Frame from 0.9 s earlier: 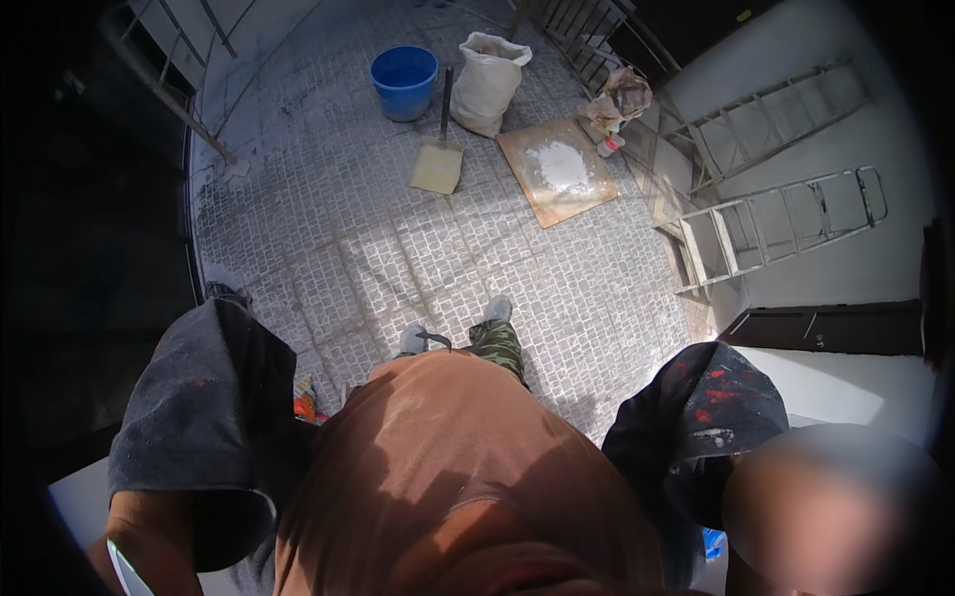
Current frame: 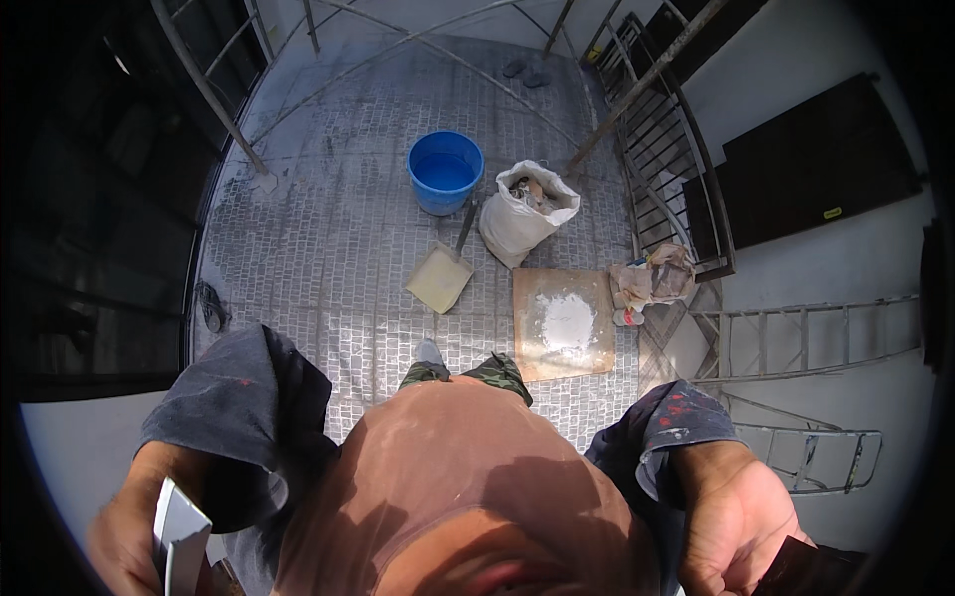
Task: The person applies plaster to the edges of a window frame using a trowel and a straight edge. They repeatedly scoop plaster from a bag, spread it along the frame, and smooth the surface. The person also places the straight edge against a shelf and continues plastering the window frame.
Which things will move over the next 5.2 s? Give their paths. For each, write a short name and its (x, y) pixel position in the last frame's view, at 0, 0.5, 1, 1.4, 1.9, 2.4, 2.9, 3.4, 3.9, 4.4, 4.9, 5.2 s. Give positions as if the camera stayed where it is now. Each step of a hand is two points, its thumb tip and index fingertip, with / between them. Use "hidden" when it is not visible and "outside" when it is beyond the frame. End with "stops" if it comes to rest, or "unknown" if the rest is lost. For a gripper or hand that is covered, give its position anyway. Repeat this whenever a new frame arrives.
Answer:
rectangular steel plaster scraper: hidden (616, 166) (550, 203) (552, 188) (535, 193) (532, 199) (543, 190) (568, 184) (564, 151) (579, 171) (561, 179) (549, 186)
long metal straight edge: hidden (479, 157) (546, 195) (553, 195) (533, 208) (529, 208) (528, 214) (538, 172) (561, 140) (565, 151) (555, 191) (542, 201)
right hand: outside (621, 178)/(657, 170) (560, 222)/(554, 201) (560, 208)/(555, 194) (547, 211)/(538, 194) (544, 214)/(534, 196) (553, 203)/(544, 186) (574, 181)/(568, 180) (576, 148)/(562, 142) (590, 169)/(567, 169) (571, 178)/(556, 171) (561, 199)/(551, 181)

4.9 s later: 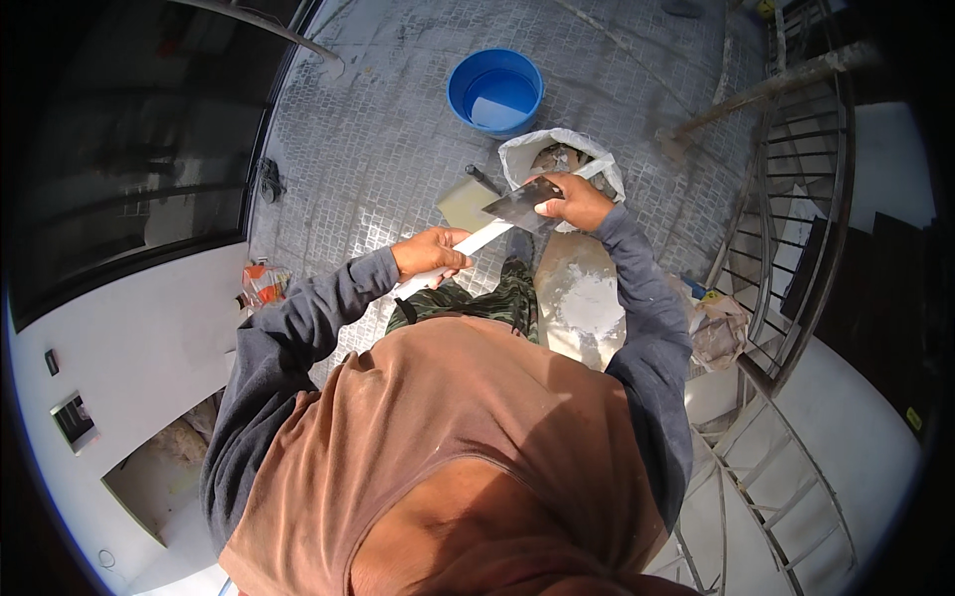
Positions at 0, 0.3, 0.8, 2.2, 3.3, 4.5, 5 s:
rectangular steel plaster scraper: (525, 206) (509, 209) (537, 187) (548, 188) (559, 169) (516, 209) hidden
long metal straight edge: (495, 228) (480, 232) (478, 238) (489, 231) (496, 218) (486, 224) (358, 274)
left hand: (474, 266)/(483, 253) (481, 256)/(487, 241) (478, 257)/(482, 254) (475, 273)/(484, 253) (478, 263)/(485, 239) (483, 258)/(490, 241) (361, 318)/(371, 309)
right hand: (537, 211)/(531, 188) (524, 230)/(512, 203) (544, 206)/(538, 184) (547, 215)/(541, 193) (557, 185)/(569, 171) (523, 236)/(512, 213) (537, 250)/(531, 236)

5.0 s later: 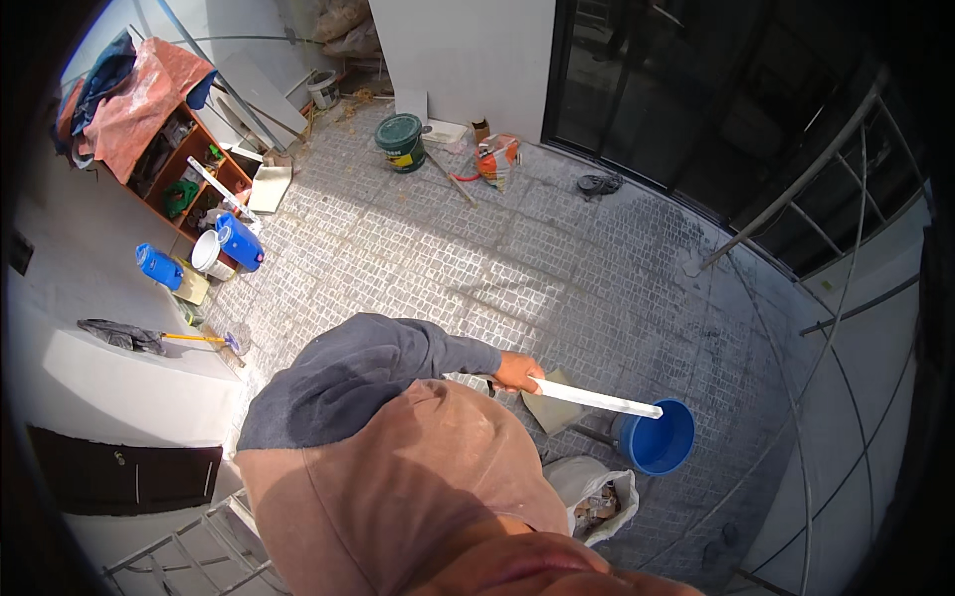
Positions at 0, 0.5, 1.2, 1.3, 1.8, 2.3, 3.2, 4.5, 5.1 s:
rectangular steel plaster scraper: hidden hidden (401, 231) (374, 205) (351, 184) (332, 166) (302, 171) (374, 181) (405, 56)
long metal straight edge: (579, 396) (241, 269) (194, 166) (192, 158) (189, 137) (197, 123) (211, 135) (222, 128) (222, 128)
left hand: (537, 393)/(538, 393) (319, 319)/(315, 314) (236, 209)/(231, 213) (231, 200)/(225, 205) (223, 171)/(220, 174) (220, 158)/(215, 161) (224, 171)/(220, 175) (313, 113)/(311, 116) (367, 44)/(373, 49)
right hand: (539, 488)/(548, 481) (488, 337)/(494, 327) (401, 228)/(404, 223) (374, 202)/(377, 200) (344, 200)/(349, 199) (333, 162)/(337, 162) (299, 171)/(304, 173) (378, 173)/(380, 179) (398, 63)/(400, 57)

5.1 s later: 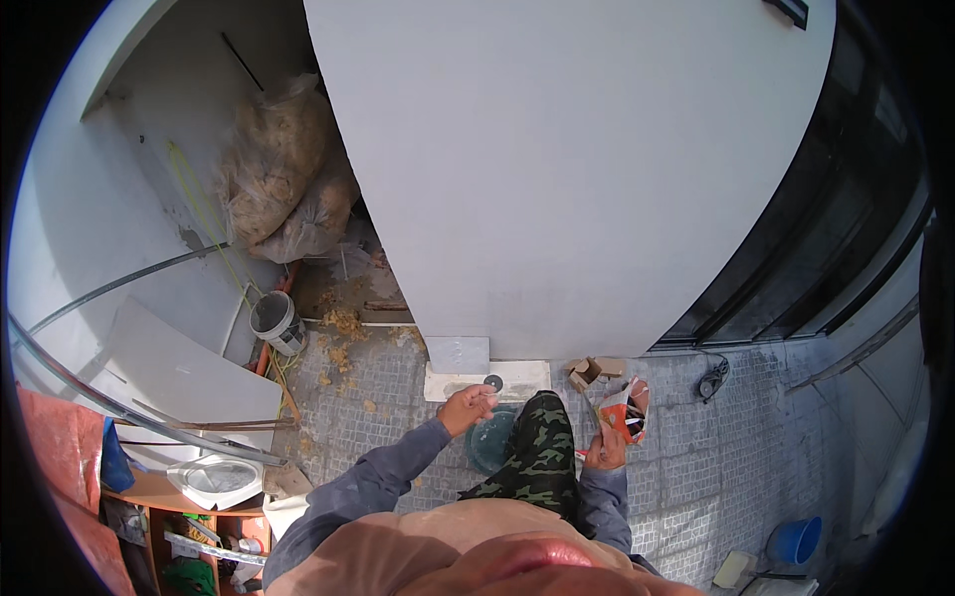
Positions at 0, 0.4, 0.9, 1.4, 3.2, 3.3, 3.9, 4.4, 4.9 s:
rectangular steel plaster scraper: (612, 422) (592, 209) (556, 189) (528, 129) hidden hidden hidden hidden hidden
left hand: (489, 397)/(491, 393) (546, 124)/(536, 114) outside unknown
right hand: (601, 441)/(603, 430) (610, 243)/(611, 220) (580, 209)/(577, 194) (547, 132)/(543, 131) unknown

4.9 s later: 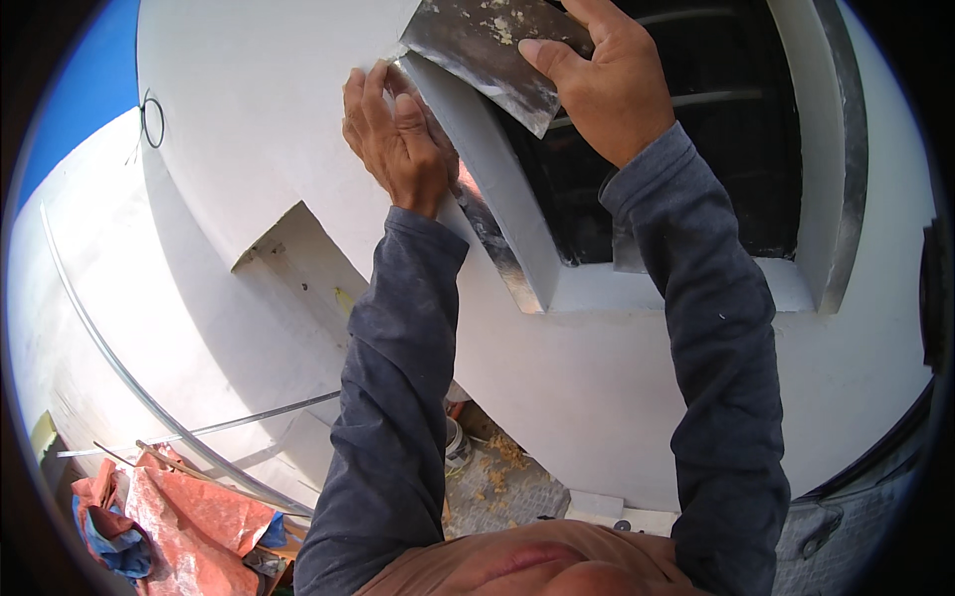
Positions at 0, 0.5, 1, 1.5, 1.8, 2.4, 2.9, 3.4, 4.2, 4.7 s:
rectangular steel plaster scraper: (497, 49) (520, 31) (576, 2) (758, 168) (743, 115) outside (505, 29) (480, 55) (474, 51) (467, 49)
left hand: (403, 100)/(383, 65) (405, 99)/(390, 62) (411, 98)/(386, 62) (423, 99)/(393, 59) (447, 88)/(432, 30) (425, 83)/(426, 31) (400, 74)/(399, 58) (396, 77)/(395, 62) (385, 76)/(386, 69) (382, 79)/(383, 75)
right hand: (543, 31)/outside (570, 23)/outside (604, 1)/outside (801, 215)/(813, 158) (772, 170)/(764, 151) (753, 14)/(754, 14) (541, 34)/(551, 29) (517, 55)/(520, 37) (508, 44)/(510, 25) (511, 34)/(511, 19)

